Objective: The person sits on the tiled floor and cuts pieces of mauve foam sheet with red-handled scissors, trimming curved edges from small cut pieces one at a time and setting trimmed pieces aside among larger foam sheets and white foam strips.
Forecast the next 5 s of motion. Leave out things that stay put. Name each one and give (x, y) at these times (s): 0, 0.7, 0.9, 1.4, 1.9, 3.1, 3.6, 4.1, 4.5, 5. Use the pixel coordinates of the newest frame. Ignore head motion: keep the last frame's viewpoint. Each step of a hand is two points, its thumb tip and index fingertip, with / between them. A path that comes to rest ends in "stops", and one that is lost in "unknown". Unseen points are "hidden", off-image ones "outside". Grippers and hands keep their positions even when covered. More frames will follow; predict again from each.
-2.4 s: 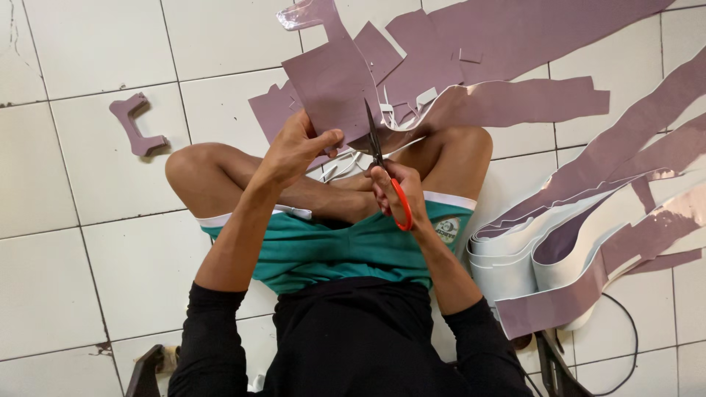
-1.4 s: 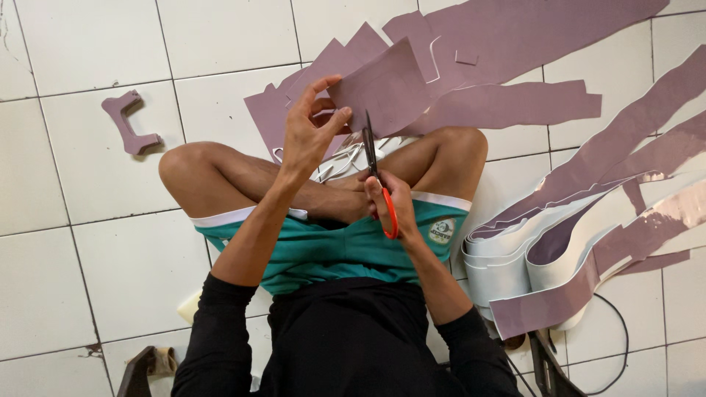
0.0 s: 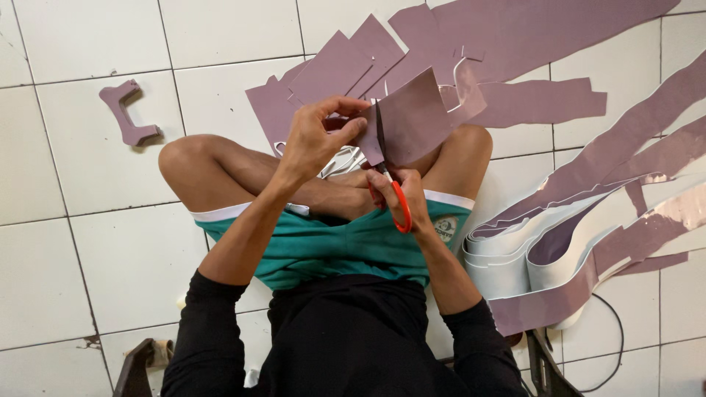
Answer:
red-handled scissors: (387, 172) (389, 175) (391, 171) (388, 173) (399, 176) (405, 190) (410, 195) (400, 179) (405, 173) (402, 171)
C-shaped mauve foam piece: (381, 130) (378, 134) (380, 128) (373, 114) (385, 124) (391, 153) (399, 169) (413, 162) (425, 147) (425, 147)
left hand: (362, 123)/(367, 105) (362, 131)/(363, 122) (365, 131)/(365, 124) (364, 121)/(364, 93) (380, 134)/(378, 105) (382, 138)/(368, 96) (375, 135)/(382, 117) (373, 144)/(371, 128) (385, 141)/(381, 127) (382, 137)/(379, 124)
right hand: (373, 172)/(374, 190) (379, 175)/(370, 185) (385, 172)/(373, 183) (378, 178)/(375, 186) (387, 173)/(383, 183) (393, 182)/(385, 188) (397, 178)/(383, 179) (395, 179)/(384, 188) (399, 173)/(389, 184) (394, 171)/(394, 196)

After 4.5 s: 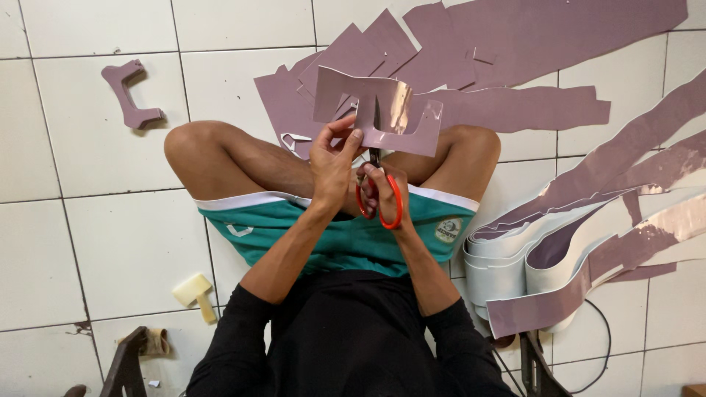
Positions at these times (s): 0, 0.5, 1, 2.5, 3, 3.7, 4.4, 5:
red-handled scissors: (376, 165) (374, 164) (335, 163) (381, 121) (437, 100) (392, 128) (394, 127) (399, 129)
C-shaped mauve foam piece: (397, 141) (398, 141) (289, 156) (331, 122) (362, 137) (318, 48) (324, 54) (347, 89)
left hand: (358, 132)/(355, 119) (355, 129)/(353, 116) (286, 96)/(285, 100) (348, 80)/(349, 80) (348, 88)/(372, 97) (357, 61)/(342, 13) (365, 68)/(353, 23) (374, 90)/(371, 73)
right hand: (370, 166)/(360, 177) (366, 163)/(365, 189) (329, 169)/(325, 177) (386, 123)/(367, 141) (408, 103)/(412, 92) (385, 129)/(374, 124) (382, 127)/(378, 135) (384, 129)/(376, 136)

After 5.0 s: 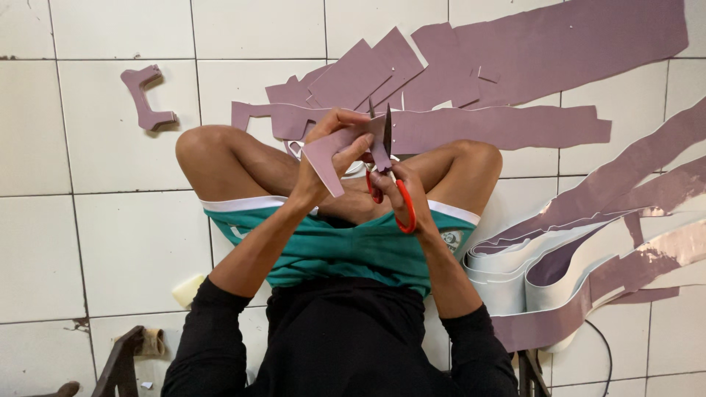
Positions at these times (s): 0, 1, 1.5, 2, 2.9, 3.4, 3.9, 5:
C-shaped mauve foam piece: (342, 138) (351, 143) (339, 115) (351, 102) (376, 113) (372, 113) (376, 132) (384, 175)
right hand: (376, 172)/(369, 177) (388, 179)/(381, 183) (382, 185)/(374, 185) (379, 181)/(370, 177) (376, 184)/(365, 175) (374, 185)/(367, 196) (373, 182)/(372, 192) (373, 180)/(364, 178)

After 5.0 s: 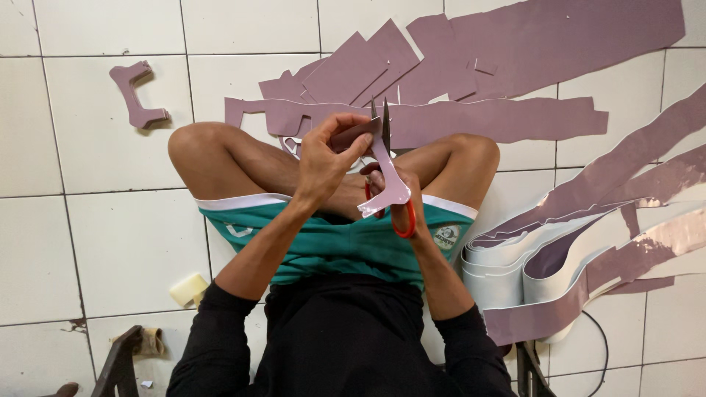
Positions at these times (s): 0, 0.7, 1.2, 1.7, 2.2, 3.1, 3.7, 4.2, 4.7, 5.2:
red-handled scissors: (389, 171) (392, 169) (393, 173) (383, 165) (388, 164) (390, 169) (394, 166) (392, 163) (331, 174) (268, 195)
C-shaped mauve foam piece: (385, 165) (379, 165) (356, 155) (340, 142) (341, 145) (338, 136) (346, 144) (348, 138) (225, 105) (149, 116)
left hand: (368, 137)/(367, 122) (372, 140)/(364, 105) (360, 137)/(356, 98) (361, 126)/(357, 101) (362, 132)/(349, 105) (361, 133)/(366, 117) (369, 134)/(370, 116) (373, 130)/(374, 113) (236, 118)/(237, 114) (141, 110)/(150, 116)
right hand: (374, 171)/(364, 169) (383, 170)/(372, 167) (380, 177)/(376, 184) (371, 164)/(366, 171) (378, 160)/(365, 158) (378, 171)/(367, 172) (387, 164)/(369, 170) (383, 158)/(372, 176) (330, 176)/(319, 177) (270, 192)/(259, 200)

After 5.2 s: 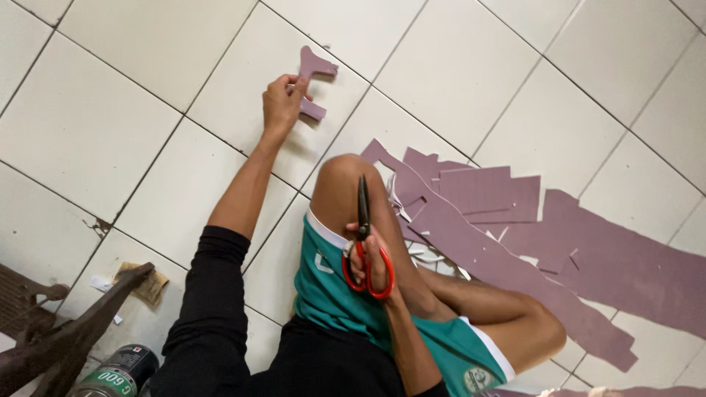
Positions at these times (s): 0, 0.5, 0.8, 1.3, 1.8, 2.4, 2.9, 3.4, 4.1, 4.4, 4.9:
red-handled scissors: (365, 234) (357, 184) (361, 182) (359, 187) (362, 190) (404, 218) (441, 268) (441, 280) (440, 318) (465, 334) (463, 334)
C-shaped mauve foam piece: (304, 82) (312, 68) (313, 67) (311, 73) (315, 78) (297, 98) stops
long narrow mauve foam strip: (491, 265) (491, 265) (491, 265) (491, 265) (491, 265) (491, 265) (491, 265) (491, 265) (522, 292) (541, 307) (557, 326)
notched mauve foam piece: hidden hidden hidden hidden hidden hidden hidden hidden (467, 229) (479, 259) (474, 269)
left hand: (307, 75)/(306, 82) (307, 70)/(316, 30) (316, 67)/(315, 28) (308, 78)/(307, 39) (307, 72)/(306, 33) (385, 172)/(385, 155) (402, 175)/(396, 164) (409, 200)/(409, 187) (467, 231)/(479, 221) (488, 288)/(496, 261) (484, 297)/(492, 270)
right hand: (373, 236)/(350, 229) (369, 182)/(342, 185) (369, 179)/(344, 185) (368, 185)/(343, 191) (370, 186)/(345, 190) (417, 219)/(393, 208) (449, 264)/(430, 254) (441, 274)/(428, 265) (436, 320)/(422, 310) (466, 343)/(446, 316) (464, 336)/(442, 319)

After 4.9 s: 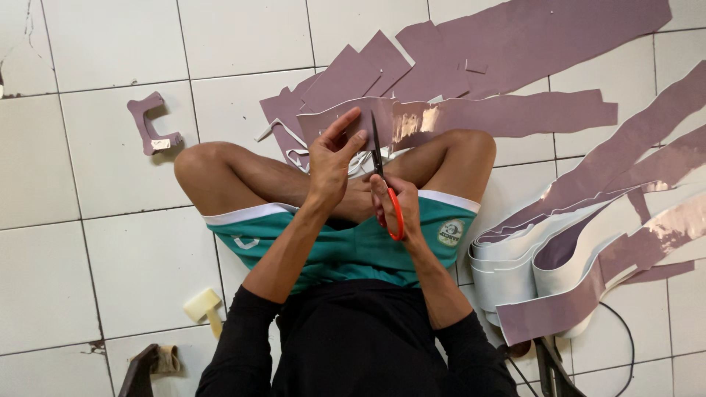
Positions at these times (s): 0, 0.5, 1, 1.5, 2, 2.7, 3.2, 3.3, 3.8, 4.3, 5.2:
red-handled scissors: (382, 179) (394, 168) (420, 122) (375, 166) (383, 168) (377, 169) (366, 164) (366, 166) (371, 169) (376, 166) (381, 165)
notched mauve foam piece: (340, 121) (334, 130) (367, 136) (309, 93) (316, 93) (331, 79) (344, 81) (344, 81) (348, 88) (368, 109) (363, 105)
left hand: (363, 135)/(357, 111) (366, 147)/(362, 123) (354, 166)/(351, 147) (336, 110)/(332, 95) (346, 117)/(341, 102) (322, 103)/(312, 71) (333, 113)/(326, 79) (335, 113)/(327, 79) (333, 111)/(332, 88) (344, 126)/(349, 113) (356, 137)/(352, 132)
right hand: (376, 177)/(364, 183) (381, 168)/(380, 181) (400, 135)/(405, 119) (367, 169)/(364, 173) (373, 169)/(371, 180) (372, 172)/(362, 175) (355, 167)/(348, 158) (355, 166)/(350, 160) (357, 171)/(357, 180) (363, 167)/(349, 161) (372, 167)/(359, 174)

